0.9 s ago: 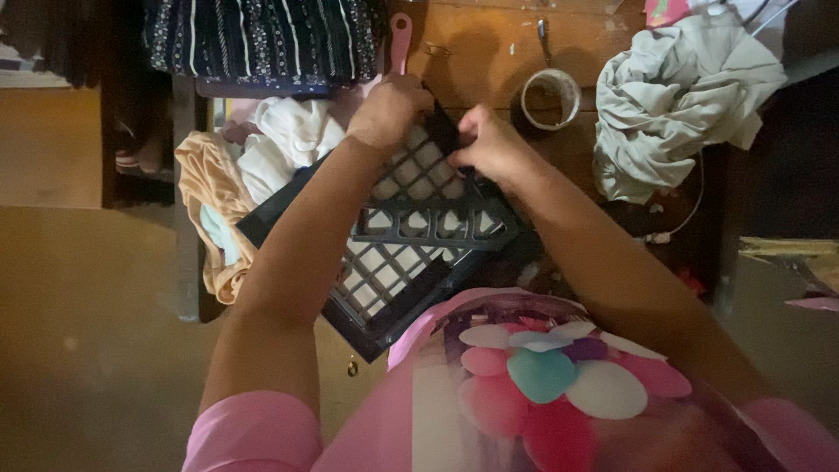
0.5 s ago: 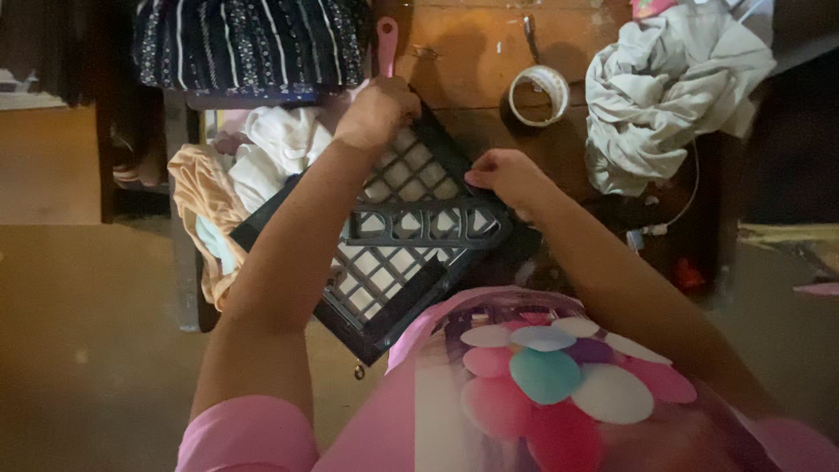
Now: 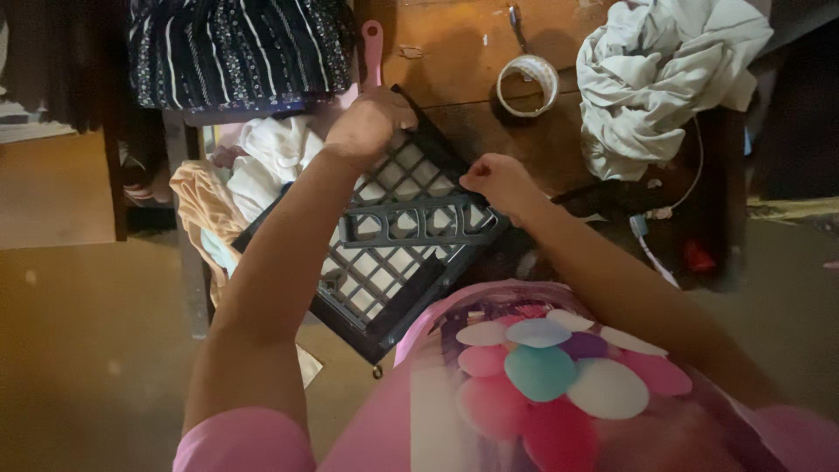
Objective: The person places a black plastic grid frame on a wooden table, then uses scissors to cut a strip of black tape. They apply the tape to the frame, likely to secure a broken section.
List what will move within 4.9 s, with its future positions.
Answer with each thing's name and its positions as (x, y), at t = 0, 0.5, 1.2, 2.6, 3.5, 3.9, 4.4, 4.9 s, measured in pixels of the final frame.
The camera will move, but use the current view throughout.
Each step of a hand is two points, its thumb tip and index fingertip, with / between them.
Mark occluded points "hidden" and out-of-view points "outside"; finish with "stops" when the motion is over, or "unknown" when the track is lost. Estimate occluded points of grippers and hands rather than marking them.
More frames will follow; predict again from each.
strip of black tape: (437, 139) (446, 144) (453, 148) (451, 152) (457, 158) (456, 159) (461, 164) (464, 170)
left hand: (391, 128)/(408, 123) (403, 122)/(415, 123) (423, 134)/(428, 134) (459, 218)/(458, 198) (452, 192)/(445, 175) (432, 167)/(437, 150) (454, 165)/(444, 157) (453, 172)/(441, 156)
right hand: (461, 181)/(469, 179) (473, 180)/(479, 180) (473, 182)/(481, 181) (484, 185)/(483, 184) (486, 200)/(482, 193) (485, 202)/(484, 194) (495, 206)/(494, 190) (488, 212)/(498, 201)

